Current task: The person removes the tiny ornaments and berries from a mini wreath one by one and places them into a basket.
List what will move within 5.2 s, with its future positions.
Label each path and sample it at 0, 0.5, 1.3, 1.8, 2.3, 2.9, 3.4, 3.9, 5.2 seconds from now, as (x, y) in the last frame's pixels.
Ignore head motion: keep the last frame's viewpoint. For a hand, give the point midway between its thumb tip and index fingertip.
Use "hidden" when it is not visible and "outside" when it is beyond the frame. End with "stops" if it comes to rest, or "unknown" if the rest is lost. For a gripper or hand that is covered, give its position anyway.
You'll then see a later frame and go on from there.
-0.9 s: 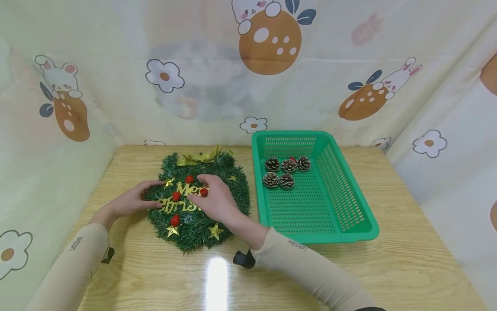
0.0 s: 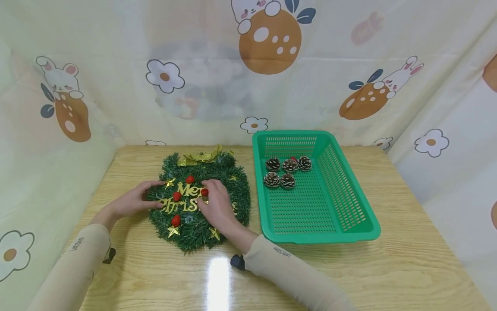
small red berry ornament: (204, 193) (204, 193) (204, 192) (202, 189) (195, 176) (203, 150) (239, 132) (274, 133) (298, 148)
right hand: (210, 189) (211, 190) (212, 189) (210, 187) (200, 175) (209, 149) (245, 133) (279, 134) (303, 148)

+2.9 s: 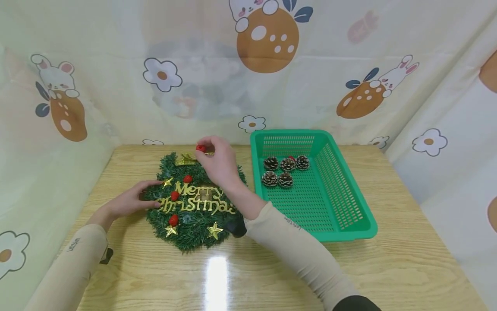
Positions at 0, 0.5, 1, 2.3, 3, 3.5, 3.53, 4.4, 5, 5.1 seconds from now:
small red berry ornament: (200, 149) (237, 131) (271, 132) (296, 147) (295, 149) (295, 150) (295, 150) (295, 153) stops
right hand: (207, 148) (242, 132) (277, 133) (301, 147) (300, 149) (300, 150) (300, 150) (290, 136) (251, 125) (244, 125)

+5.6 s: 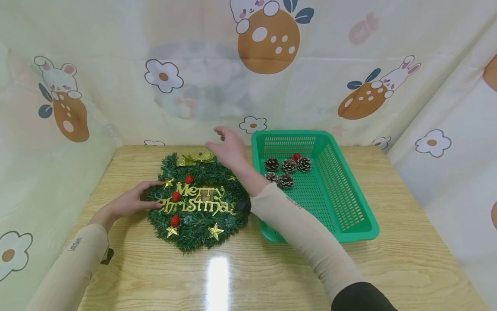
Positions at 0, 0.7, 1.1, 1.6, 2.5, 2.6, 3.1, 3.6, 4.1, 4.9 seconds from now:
small red berry ornament: (189, 180) (189, 180) (189, 180) (188, 180) (187, 180) (187, 180) (188, 180) (189, 179) (191, 172) (203, 155)
right hand: (220, 136) (200, 155) (197, 165) (194, 169) (194, 176) (194, 177) (197, 179) (199, 178) (200, 171) (211, 155)

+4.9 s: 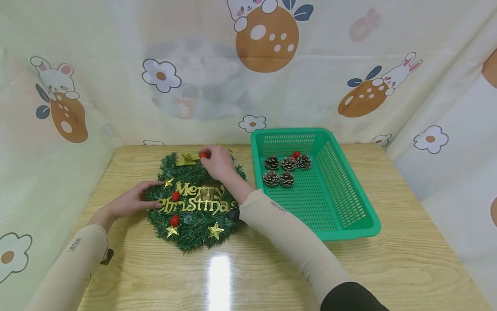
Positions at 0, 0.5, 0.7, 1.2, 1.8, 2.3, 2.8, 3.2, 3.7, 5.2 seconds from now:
small red berry ornament: (203, 155) (217, 148) (223, 145) (233, 140) (241, 137) (264, 134) (285, 139) (293, 145) (295, 151) (278, 158)
right hand: (210, 155) (224, 147) (230, 145) (240, 139) (248, 136) (271, 134) (291, 139) (298, 145) (299, 151) (294, 138)

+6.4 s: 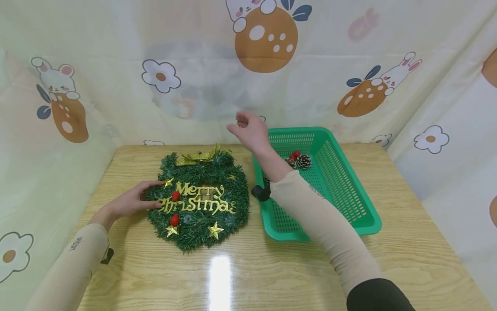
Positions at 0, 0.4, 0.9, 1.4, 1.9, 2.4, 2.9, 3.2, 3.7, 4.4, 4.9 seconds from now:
small red berry ornament: (174, 220) (174, 220) (174, 220) (174, 220) (174, 220) (174, 220) (174, 220) (174, 220) (174, 220) (176, 202) (181, 169)
right hand: (241, 121) (218, 131) (191, 161) (185, 193) (186, 209) (184, 212) (183, 213) (182, 215) (182, 216) (184, 201) (188, 170)

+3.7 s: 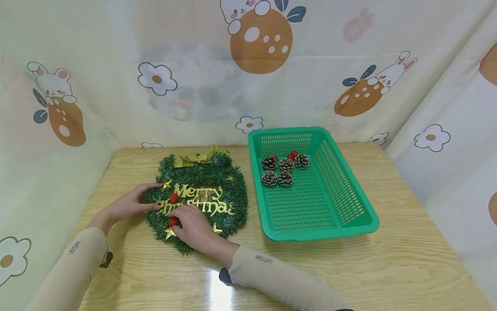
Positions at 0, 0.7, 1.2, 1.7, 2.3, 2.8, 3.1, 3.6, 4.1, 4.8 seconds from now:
small red berry ornament: (172, 222) (174, 203) (178, 171) (201, 124) (247, 98) (282, 108) (291, 123) (289, 134) (297, 142) (301, 148)
right hand: (181, 218) (182, 203) (186, 171) (208, 125) (254, 99) (289, 109) (297, 124) (296, 136) (302, 143) (307, 148)

